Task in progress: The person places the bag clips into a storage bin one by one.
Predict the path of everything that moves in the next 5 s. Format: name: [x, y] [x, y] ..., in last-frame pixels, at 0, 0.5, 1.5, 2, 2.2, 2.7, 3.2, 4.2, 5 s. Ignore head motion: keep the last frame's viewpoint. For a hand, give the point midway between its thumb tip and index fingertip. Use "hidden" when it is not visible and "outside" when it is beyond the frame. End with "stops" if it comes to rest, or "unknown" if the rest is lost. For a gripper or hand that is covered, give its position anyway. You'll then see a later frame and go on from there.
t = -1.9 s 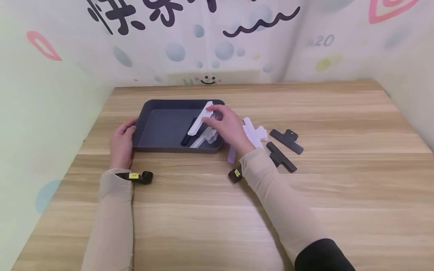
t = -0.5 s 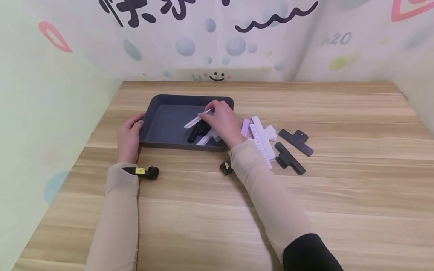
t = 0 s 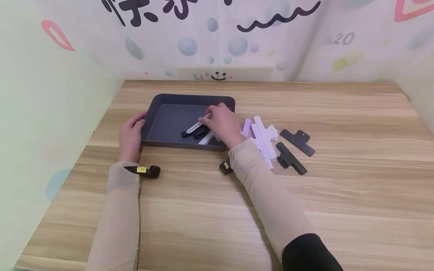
white bag clip: [200, 123] [199, 123] [196, 121] stops
right hand: [202, 118] [204, 118] [205, 118] [203, 120] [201, 121] [202, 122] [202, 123] [213, 121] [236, 123]

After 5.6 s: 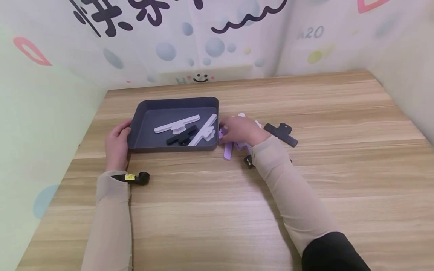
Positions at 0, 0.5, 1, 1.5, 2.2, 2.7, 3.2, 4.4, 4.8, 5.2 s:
purple bag clip: [229, 141] [227, 135] [227, 130] [227, 127] [224, 125] [225, 120] [223, 117] [220, 110] [216, 109] [210, 112]
right hand: [219, 136] [222, 127] [224, 122] [227, 121] [226, 118] [228, 112] [230, 110] [229, 104] [225, 105] [219, 107]

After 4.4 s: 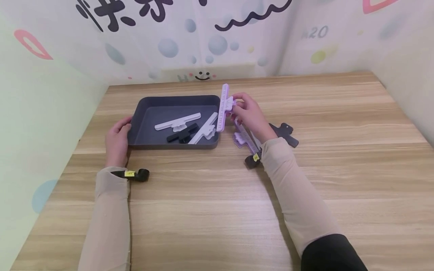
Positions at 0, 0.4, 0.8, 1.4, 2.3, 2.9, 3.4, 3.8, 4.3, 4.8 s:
purple bag clip: [223, 108] [219, 107] [213, 110] [207, 115] [197, 117] [189, 116] [185, 113] [184, 114] [188, 112] [189, 111]
right hand: [231, 103] [227, 103] [221, 105] [215, 110] [203, 116] [196, 117] [193, 116] [190, 113] [191, 113] [188, 114]

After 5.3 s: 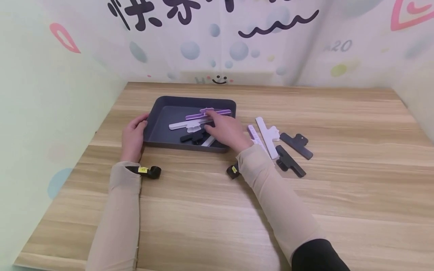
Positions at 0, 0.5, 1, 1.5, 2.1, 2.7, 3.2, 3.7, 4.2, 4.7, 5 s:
right hand: [205, 119] [205, 120] [204, 121] [203, 124] [203, 128] [205, 121] [215, 111] [231, 111] [253, 111] [280, 116] [294, 120]

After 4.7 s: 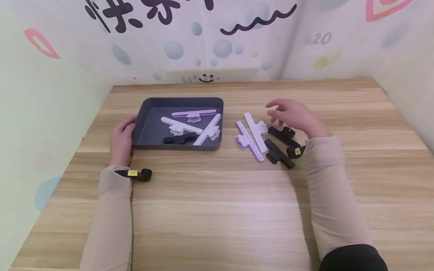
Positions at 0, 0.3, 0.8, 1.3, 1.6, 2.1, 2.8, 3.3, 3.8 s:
black bag clip: [285, 137] [285, 137] [285, 137] [280, 138] [279, 136] [275, 134] [266, 130] [266, 118] [247, 108]
right hand: [266, 111] [280, 114] [280, 127] [281, 132] [281, 134] [278, 132] [270, 128] [270, 117] [253, 107]

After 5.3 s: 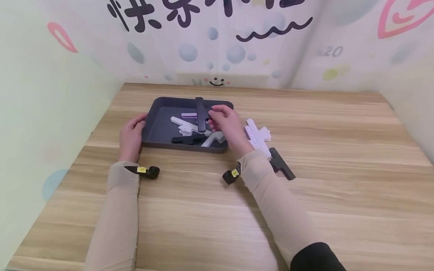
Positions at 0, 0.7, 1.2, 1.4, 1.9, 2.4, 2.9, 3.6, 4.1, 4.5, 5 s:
black bag clip: [201, 115] [178, 117] [172, 126] [171, 129] [174, 130] [171, 130] [166, 131] stops
right hand: [210, 110] [186, 112] [177, 120] [175, 125] [176, 127] [172, 133] [169, 135] [170, 128] [179, 126] [198, 129] [231, 135]

